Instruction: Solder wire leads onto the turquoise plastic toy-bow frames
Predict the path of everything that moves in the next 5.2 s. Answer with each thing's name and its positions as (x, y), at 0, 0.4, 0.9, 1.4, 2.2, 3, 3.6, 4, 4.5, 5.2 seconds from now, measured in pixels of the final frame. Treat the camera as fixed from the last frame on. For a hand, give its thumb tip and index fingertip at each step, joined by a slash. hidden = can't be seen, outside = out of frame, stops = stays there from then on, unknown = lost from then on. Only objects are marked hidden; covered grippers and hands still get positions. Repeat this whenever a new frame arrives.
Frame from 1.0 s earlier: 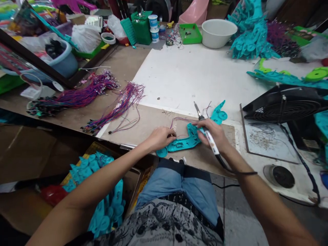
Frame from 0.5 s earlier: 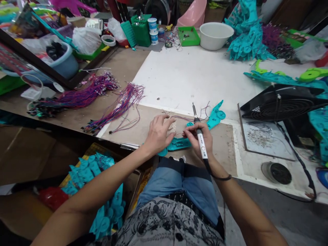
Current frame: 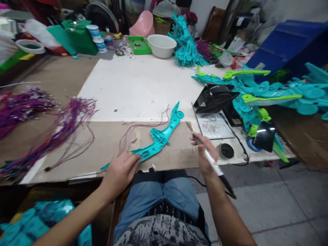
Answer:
white-handled soldering iron: (211, 160) (241, 142) (242, 141) (200, 174) (184, 179) (185, 178) (169, 162) (180, 160) (190, 170) (189, 170)
turquoise toy-bow frame: (159, 139) (164, 134) (164, 133) (165, 134) (164, 135) (163, 134) (161, 134) (164, 134) stops
left hand: (140, 159)/(140, 160) (152, 156)/(154, 156) (151, 153)/(153, 152) (150, 149)/(150, 151) (147, 151)/(146, 154) (147, 151)/(146, 155) (148, 154)/(150, 156) (148, 151)/(149, 154) stops
right hand: (197, 144)/(193, 135) (231, 130)/(229, 130) (231, 129)/(229, 128) (182, 161)/(178, 156) (167, 165)/(161, 160) (168, 165)/(162, 161) (155, 154)/(150, 150) (166, 153)/(163, 143) (170, 158)/(166, 159) (169, 159)/(165, 158)

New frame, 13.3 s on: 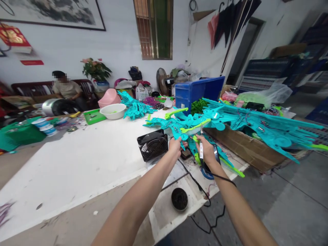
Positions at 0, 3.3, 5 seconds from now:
white-handled soldering iron: (201, 150) (189, 119) (122, 226)
wired turquoise toy-bow frame: (173, 126) (169, 118) (60, 220)
lime green bow limb: (175, 112) (152, 119) (30, 193)
lime green bow limb: (195, 126) (180, 142) outside
left hand: (183, 136)/(182, 136) (155, 117)/(155, 116) (20, 204)/(24, 200)
right hand: (197, 143)/(195, 137) (176, 120)/(186, 116) (100, 235)/(117, 210)

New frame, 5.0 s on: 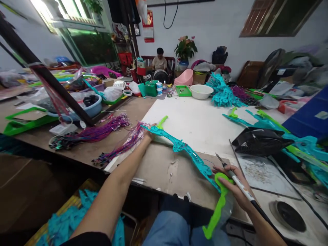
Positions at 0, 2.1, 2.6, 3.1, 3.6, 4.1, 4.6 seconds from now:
white-handled soldering iron: (239, 183) hidden hidden (248, 200) (242, 195) (247, 202) (244, 199)
wired turquoise toy-bow frame: (182, 147) (186, 155) stops
lime green bow limb: (162, 122) (166, 128) stops
lime green bow limb: (218, 204) hidden hidden (228, 195) (232, 214) (238, 216) (233, 216)

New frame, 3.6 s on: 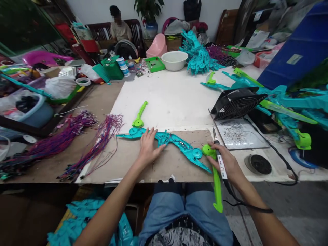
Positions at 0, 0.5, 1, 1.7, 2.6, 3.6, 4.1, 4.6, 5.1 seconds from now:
white-handled soldering iron: (220, 163) (224, 169) (222, 166) (218, 164) (219, 164) (225, 156) (296, 120) (282, 116) (305, 113)
wired turquoise toy-bow frame: (164, 139) (164, 140) (164, 139) (164, 139) (164, 138) (161, 113) (165, 107) stops
lime green bow limb: (140, 115) (140, 115) (140, 115) (140, 115) (140, 115) (152, 93) stops
lime green bow limb: (215, 176) (219, 178) (216, 178) (214, 177) (214, 178) (194, 156) (190, 143) stops
wired turquoise toy-bow frame: hidden hidden hidden hidden hidden (271, 92) (271, 92) (271, 92) (266, 82)
lime green bow limb: hidden hidden hidden hidden hidden (252, 74) (252, 74) (252, 74) (255, 64)
lime green bow limb: (284, 111) (284, 111) (284, 111) (284, 111) (284, 111) (284, 111) (276, 107) (271, 107) (291, 99)
left hand: (164, 144)/(158, 131) (166, 147)/(158, 131) (165, 146)/(158, 130) (164, 145)/(158, 131) (164, 145)/(159, 132) (160, 114)/(156, 109) (204, 82)/(197, 85) (230, 77)/(233, 67) (243, 64)/(234, 64)
right hand: (208, 156)/(210, 148) (210, 159)/(211, 154) (207, 156)/(211, 150) (205, 155)/(209, 149) (206, 155)/(209, 149) (213, 140)/(214, 135) (283, 115)/(289, 106) (274, 115)/(280, 107) (300, 106)/(306, 99)

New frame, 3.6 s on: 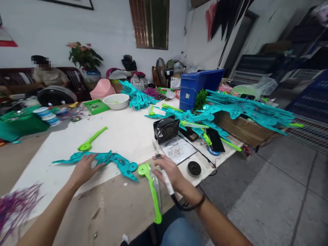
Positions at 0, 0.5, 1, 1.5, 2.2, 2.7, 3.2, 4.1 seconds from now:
white-handled soldering iron: (166, 179) (201, 130) (195, 129) (200, 125) (208, 112) (205, 114) (202, 107) (203, 106)
lime green bow limb: (152, 191) (144, 178) stops
wired turquoise toy-bow frame: (186, 120) (186, 120) (186, 120) (178, 111) (171, 91) (176, 95) (170, 88) (164, 79)
lime green bow limb: (172, 108) (172, 108) (172, 108) (170, 102) (158, 75) (160, 85) (153, 84) (139, 81)
lime green bow limb: (193, 124) (189, 124) (189, 125) (191, 119) (195, 104) (190, 106) (184, 100) (184, 100)
left hand: (103, 161)/(98, 156) (136, 122)/(134, 124) (160, 110)/(160, 104) (164, 102)/(160, 102) (151, 86)/(147, 87) (156, 94)/(153, 95) unknown
right hand: (154, 169)/(153, 165) (195, 128)/(194, 122) (192, 129)/(192, 123) (197, 122)/(197, 118) (202, 110)/(202, 103) (201, 109)/(199, 107) (196, 103)/(196, 100) (195, 103)/(196, 99)

